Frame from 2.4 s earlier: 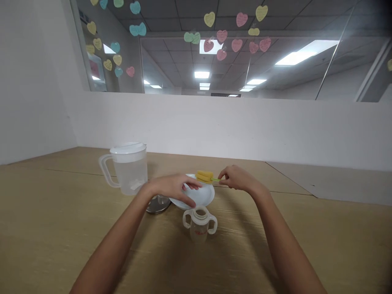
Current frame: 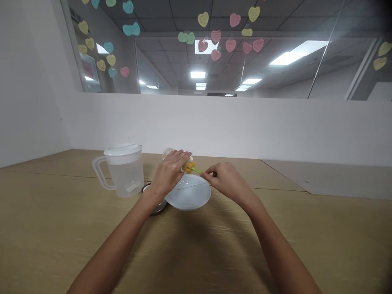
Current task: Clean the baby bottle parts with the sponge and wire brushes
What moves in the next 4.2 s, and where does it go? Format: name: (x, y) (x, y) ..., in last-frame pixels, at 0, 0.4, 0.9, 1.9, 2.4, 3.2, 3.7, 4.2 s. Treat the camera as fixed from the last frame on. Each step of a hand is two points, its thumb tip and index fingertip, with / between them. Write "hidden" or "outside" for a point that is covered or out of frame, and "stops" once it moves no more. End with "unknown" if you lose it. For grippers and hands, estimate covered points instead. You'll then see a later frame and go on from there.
clear baby bottle with white handles: (176, 160) (176, 162) (178, 164) (160, 161) (178, 164) (231, 230) (231, 234) (231, 235)
yellow sponge brush with green handle: (195, 170) (188, 166) (187, 164) (215, 160) (229, 151) (222, 190) (222, 195) (224, 199)
left hand: (181, 167)/(192, 155) (179, 168)/(189, 154) (181, 171)/(188, 156) (164, 165)/(174, 157) (181, 169)/(187, 159) (240, 245)/(246, 214) (238, 248)/(249, 224) (237, 251)/(250, 224)
right hand: (202, 173)/(208, 185) (206, 170)/(207, 179) (208, 165)/(202, 167) (244, 156)/(244, 164) (258, 149)/(257, 156) (231, 191)/(234, 195) (232, 195)/(233, 198) (225, 191)/(230, 195)

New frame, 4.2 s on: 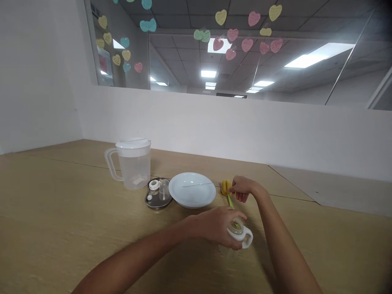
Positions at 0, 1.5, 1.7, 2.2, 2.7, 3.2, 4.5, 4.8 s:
thin wire straw brush: (200, 185) (200, 185) (200, 185) (200, 187) (200, 187) (201, 188) (215, 150) (212, 157)
clear bottle nipple with weighted straw: (151, 196) (151, 196) (151, 196) (151, 194) (153, 189) (155, 184) (181, 159) (186, 162)
left hand: (241, 252)/(256, 227) (165, 183)/(164, 182) stops
right hand: (230, 193)/(235, 196) (217, 183)/(215, 185) (220, 183)/(216, 185) (220, 183)/(216, 186) (220, 184)/(217, 185) (220, 182)/(217, 183) (244, 151)/(245, 153) (236, 156)/(236, 158)

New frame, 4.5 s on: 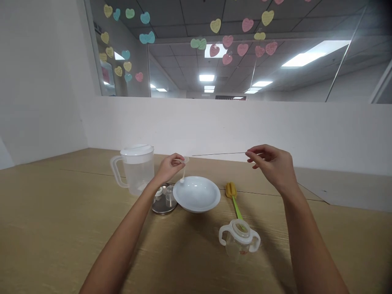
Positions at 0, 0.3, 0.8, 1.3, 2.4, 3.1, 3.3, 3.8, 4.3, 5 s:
thin wire straw brush: (217, 154) (214, 161) (215, 161) (215, 160) (216, 165) (210, 171) (210, 171) (207, 173) (207, 173) (210, 170)
clear bottle nipple with weighted straw: (185, 163) (190, 166) (191, 167) (192, 164) (201, 171) (204, 174) (204, 173) (206, 175) stops
left hand: (186, 164)/(184, 161) (189, 168)/(189, 165) (190, 169)/(191, 166) (192, 167)/(191, 157) (204, 173)/(204, 164) (208, 175)/(209, 167) (208, 175)/(210, 167) (210, 176)/(212, 168) stops
right hand: (246, 153)/(247, 154) (239, 158)/(239, 160) (241, 158)/(240, 160) (240, 161)/(238, 163) (232, 158)/(227, 163) (216, 166)/(213, 174) (214, 167)/(212, 174) (211, 168)/(210, 176) (208, 171)/(206, 176) (220, 164)/(213, 157)

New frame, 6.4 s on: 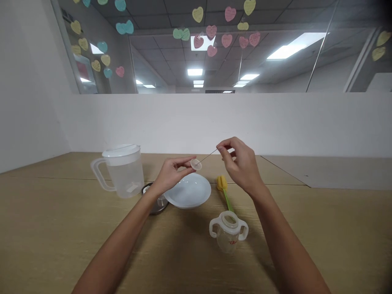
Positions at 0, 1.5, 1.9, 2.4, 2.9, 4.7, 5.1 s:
thin wire straw brush: (206, 157) (209, 153) (209, 153) (205, 155) (198, 159) (229, 145) (184, 181)
clear bottle nipple with weighted straw: (195, 166) (187, 165) (187, 165) (188, 165) (190, 166) (172, 161) (165, 150)
left hand: (197, 169)/(196, 157) (187, 165)/(191, 157) (187, 165)/(190, 156) (188, 166)/(191, 156) (191, 168)/(194, 157) (172, 164)/(177, 154) (169, 153)/(167, 141)
right hand: (221, 148)/(217, 151) (250, 138)/(247, 137) (251, 140)/(246, 137) (240, 147)/(234, 145) (229, 149)/(223, 149) (279, 141)/(277, 137) (217, 169)/(216, 173)

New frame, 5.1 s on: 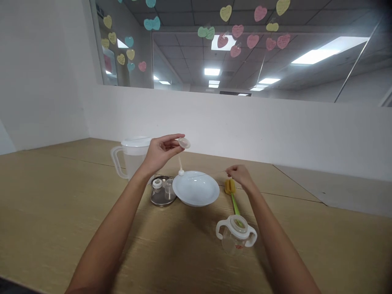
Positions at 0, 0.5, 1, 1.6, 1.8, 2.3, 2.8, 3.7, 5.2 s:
clear baby bottle with white handles: (235, 236) (235, 236) (235, 236) (235, 236) (235, 236) (235, 236) (235, 236) (235, 236) (230, 228)
thin wire straw brush: (207, 176) (199, 184) (204, 183) stops
clear bottle nipple with weighted straw: (183, 145) (189, 150) (197, 170) (195, 178) (193, 181) (197, 190) (200, 187) (227, 166) (241, 183)
left hand: (187, 148)/(186, 136) (192, 153)/(192, 141) (196, 172)/(201, 165) (195, 181)/(199, 176) (194, 184)/(198, 181) (194, 194)/(202, 192) (201, 191)/(205, 186) (229, 172)/(229, 157) (232, 235)/(239, 212)
right hand: (228, 171)/(226, 175) (219, 182)/(218, 183) (230, 169)/(228, 169) (243, 166)/(241, 166) (242, 167)/(241, 166) (243, 167)/(241, 166) (243, 165)/(241, 166) (219, 171)/(220, 153) (236, 191)/(232, 185)

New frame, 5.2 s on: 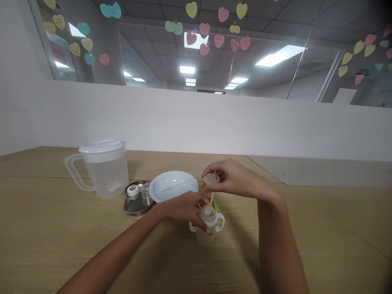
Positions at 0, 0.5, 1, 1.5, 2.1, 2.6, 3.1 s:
clear baby bottle with white handles: (206, 225) (204, 223) (199, 220) (193, 218) stops
clear bottle nipple with weighted straw: (211, 180) (207, 191) (200, 205) (194, 201) stops
white bottle collar ring: (133, 190) (133, 190) (133, 190) (133, 190) (132, 192) (132, 192) (140, 172)
left hand: (208, 233)/(215, 208) (205, 230)/(209, 211) (197, 225)/(203, 198) (193, 223)/(200, 190) (135, 192)/(139, 184) (138, 188)/(137, 185) (138, 167)/(141, 166)
right hand: (207, 189)/(204, 184) (202, 200)/(212, 193) (195, 213)/(203, 204) (196, 215)/(192, 200) (204, 198)/(205, 183) (203, 196)/(204, 182) (201, 187)/(201, 176)

